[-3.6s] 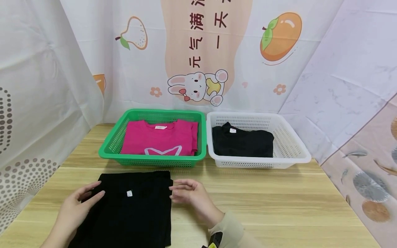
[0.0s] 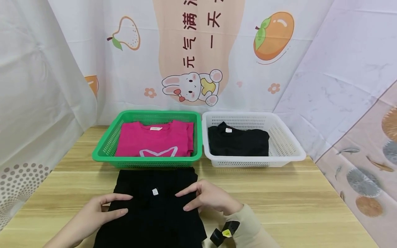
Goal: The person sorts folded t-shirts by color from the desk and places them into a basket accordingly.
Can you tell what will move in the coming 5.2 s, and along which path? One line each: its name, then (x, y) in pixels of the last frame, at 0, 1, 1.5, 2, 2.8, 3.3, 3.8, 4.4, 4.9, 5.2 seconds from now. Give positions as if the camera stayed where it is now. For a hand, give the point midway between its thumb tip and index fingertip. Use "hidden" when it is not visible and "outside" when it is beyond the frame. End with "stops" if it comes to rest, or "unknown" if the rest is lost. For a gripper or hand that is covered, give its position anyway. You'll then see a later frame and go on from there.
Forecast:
folded black t-shirt: (154, 209) (159, 195) (162, 186) (175, 174) (188, 163) (198, 159) (209, 152) (220, 143) (232, 137) (237, 134)
left hand: (125, 206) (125, 190) (128, 178) (138, 165) (153, 157) (163, 153) (175, 147) (186, 137) (201, 135) (208, 132)
right hand: (178, 206) (192, 191) (199, 170) (210, 159) (218, 152) (228, 145) (237, 139) (248, 133) (258, 126) (262, 123)

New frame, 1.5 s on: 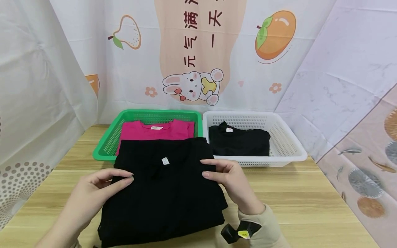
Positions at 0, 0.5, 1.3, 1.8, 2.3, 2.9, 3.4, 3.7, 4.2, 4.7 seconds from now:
folded black t-shirt: (163, 186) (175, 174) (188, 163) (199, 158) (209, 151) (221, 143) (232, 137) (238, 134) (242, 128) (247, 129)
left hand: (128, 178) (138, 165) (153, 157) (163, 153) (175, 147) (187, 137) (201, 135) (208, 132) (213, 126) (218, 124)
right hand: (200, 170) (211, 159) (218, 152) (229, 145) (238, 139) (249, 133) (259, 126) (263, 123) (268, 117) (272, 115)

